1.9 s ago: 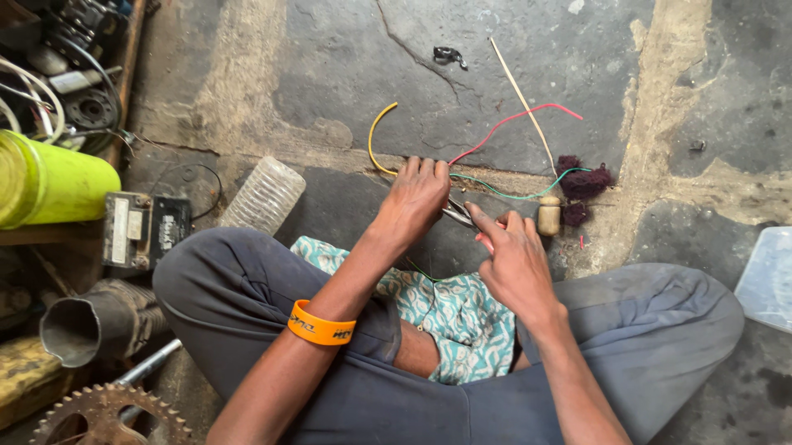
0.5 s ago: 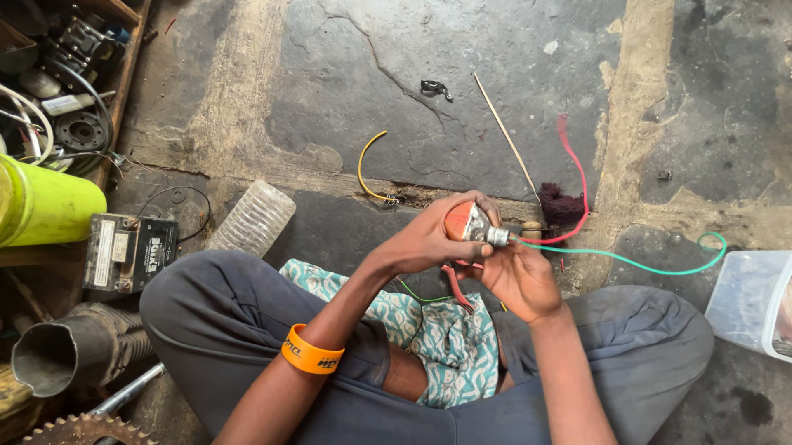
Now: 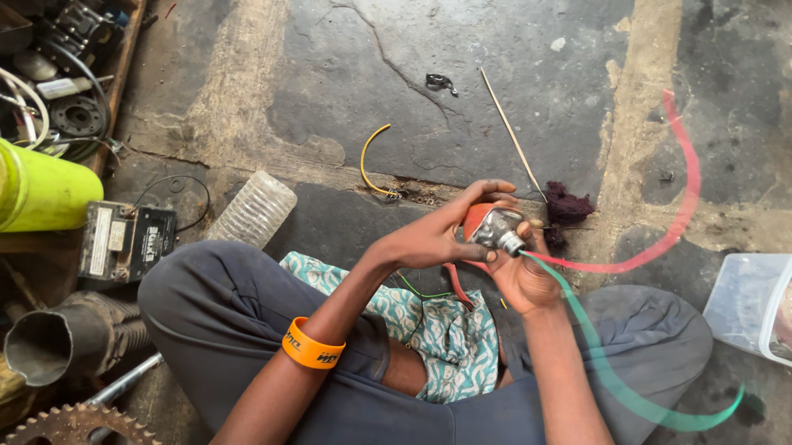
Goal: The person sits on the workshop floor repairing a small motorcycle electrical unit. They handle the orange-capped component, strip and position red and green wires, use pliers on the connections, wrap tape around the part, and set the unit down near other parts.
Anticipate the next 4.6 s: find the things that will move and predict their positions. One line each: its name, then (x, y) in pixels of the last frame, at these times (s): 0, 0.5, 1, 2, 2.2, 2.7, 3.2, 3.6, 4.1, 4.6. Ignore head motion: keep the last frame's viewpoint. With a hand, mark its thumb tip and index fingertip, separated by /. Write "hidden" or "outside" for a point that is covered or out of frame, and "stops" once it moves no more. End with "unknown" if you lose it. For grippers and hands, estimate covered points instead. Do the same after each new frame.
orange and chrome indicator lamp with red and green wires: (493, 227) (494, 220) (494, 224) (489, 241) (488, 239) (485, 238) (479, 223) (471, 216) (501, 203) (497, 205)
left hand: (495, 263)/(515, 195) (493, 246)/(501, 199) (493, 245)/(498, 213) (503, 237)/(502, 233) (503, 224)/(467, 247) (489, 207)/(458, 257) (475, 193)/(465, 251) (465, 186)/(456, 237) (485, 201)/(477, 167) (503, 235)/(501, 185)
right hand: (531, 228)/(504, 208) (504, 246)/(519, 213) (512, 245)/(511, 208) (524, 239)/(483, 235) (523, 231)/(480, 240) (508, 219)/(469, 231) (526, 208)/(481, 219) (470, 241)/(485, 206) (525, 210)/(514, 201) (524, 212)/(495, 194)

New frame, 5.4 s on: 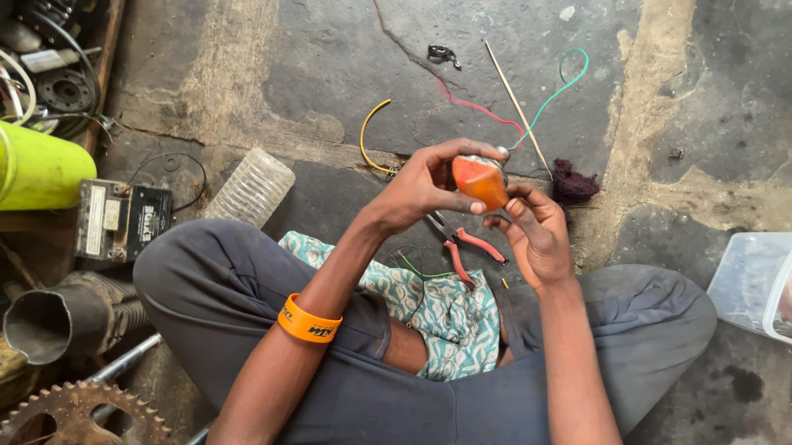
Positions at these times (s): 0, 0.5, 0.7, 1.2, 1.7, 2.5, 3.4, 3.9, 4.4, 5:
orange and chrome indicator lamp with red and green wires: (480, 180) (458, 147) (455, 149) (447, 147) (450, 149) (476, 156) hidden hidden hidden hidden
red-handled needle-nose pliers: (459, 242) (448, 238) (460, 227) (492, 202) (491, 207) (475, 221) hidden hidden hidden hidden
left hand: (481, 212)/(501, 154) (473, 171)/(468, 132) (470, 167)/(463, 128) (459, 158)/(453, 126) (460, 159)/(459, 127) (488, 174)/(477, 136) (455, 207)/(416, 171) (260, 332)/(239, 283) outside outside
right hand: (514, 202)/(505, 189) (450, 246)/(461, 211) (455, 243)/(460, 224) (492, 196)/(479, 187) (488, 202)/(471, 199) (471, 221)/(480, 197) (316, 249)/(320, 221) outside outside (182, 441)/(170, 415)

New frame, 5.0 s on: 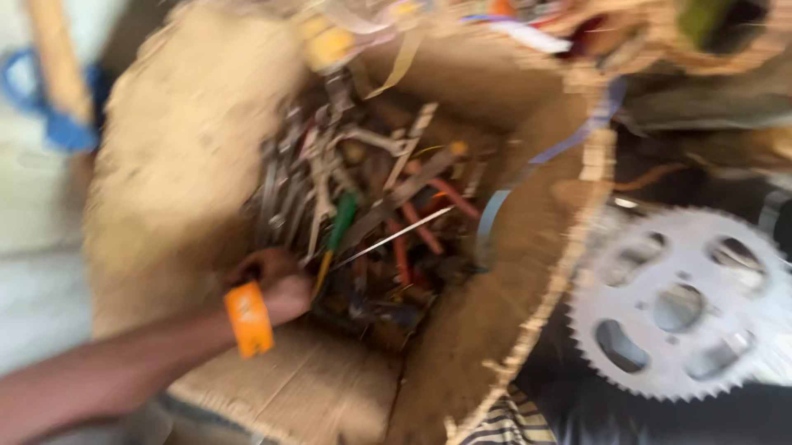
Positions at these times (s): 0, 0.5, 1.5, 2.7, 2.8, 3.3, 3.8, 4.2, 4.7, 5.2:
small roll of black tape: (251, 271) (383, 351) outside outside stops
left hand: (296, 297)/(284, 287) (236, 272)/(230, 260) outside outside outside outside outside outside outside outside
right hand: (549, 256)/(562, 230) outside outside outside outside outside outside outside outside outside

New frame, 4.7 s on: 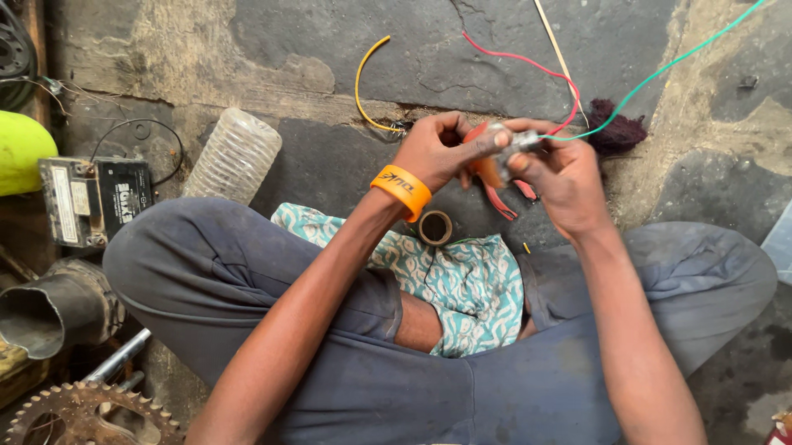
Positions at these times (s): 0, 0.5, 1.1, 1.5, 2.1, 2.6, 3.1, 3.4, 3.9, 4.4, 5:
orange and chrome indicator lamp with red and green wires: (497, 151) (523, 148) (525, 151) (524, 161) (521, 174) (519, 162) (510, 157) (511, 165) (514, 172) (512, 164) (403, 75)
left hand: (498, 145)/(478, 149) (508, 184)/(520, 119) (510, 188)/(524, 119) (510, 200)/(536, 127) (498, 206)/(538, 145) (490, 184)/(534, 126) (497, 176)/(508, 127) (493, 168)/(504, 130) (495, 181)/(511, 133) (509, 180)/(523, 150) (386, 63)/(403, 47)
right hand: (511, 160)/(507, 125) (540, 181)/(547, 129) (528, 190)/(546, 131) (523, 203)/(544, 142) (510, 214)/(540, 158) (508, 200)/(538, 144) (497, 200)/(532, 144) (513, 210)/(538, 143) (540, 190)/(536, 147) (535, 183)/(536, 143) (596, 142)/(587, 137)

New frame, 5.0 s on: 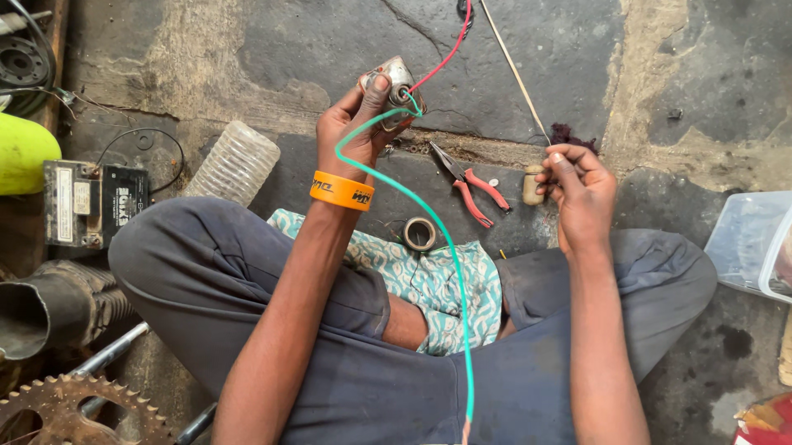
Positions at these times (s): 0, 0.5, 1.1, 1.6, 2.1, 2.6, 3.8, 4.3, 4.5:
orange and chrome indicator lamp with red and green wires: (394, 93) (415, 115) (439, 105) (450, 117) (458, 126) (457, 144) (497, 184) stops
left hand: (380, 81)/(394, 71) (384, 89)/(417, 106) (430, 117)/(439, 83) (443, 126)/(455, 95) (443, 125)/(462, 119) (466, 149)/(467, 136) (484, 199)/(491, 168) (486, 194)/(489, 167) (484, 193)/(487, 169)
right hand: (557, 157)/(550, 153) (500, 177)/(497, 167) (493, 181)/(492, 173) (491, 182)/(490, 173) (497, 181)/(497, 172) (589, 150)/(588, 141) (498, 208)/(482, 178) (502, 204)/(480, 175) (506, 200)/(479, 181)

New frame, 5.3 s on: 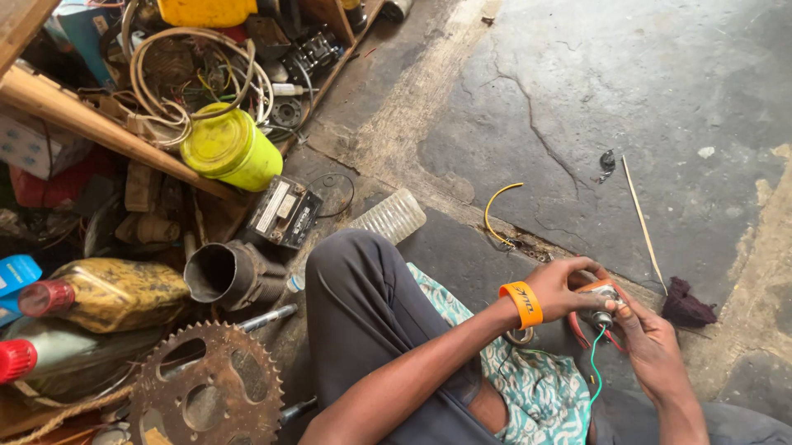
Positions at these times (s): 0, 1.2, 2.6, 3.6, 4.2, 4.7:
orange and chrome indicator lamp with red and green wires: (599, 299) (538, 244) (558, 254) (583, 286) (580, 275) (590, 280)
left hand: (609, 306)/(604, 281) (541, 258)/(545, 233) (549, 249)/(558, 240) (566, 294)/(599, 266) (583, 279)/(579, 251) (596, 286)/(583, 260)
right hand: (623, 307)/(610, 286) (621, 309)/(617, 299) (610, 311)/(606, 302) (589, 313)/(585, 293) (612, 298)/(608, 286) (605, 299)/(617, 284)

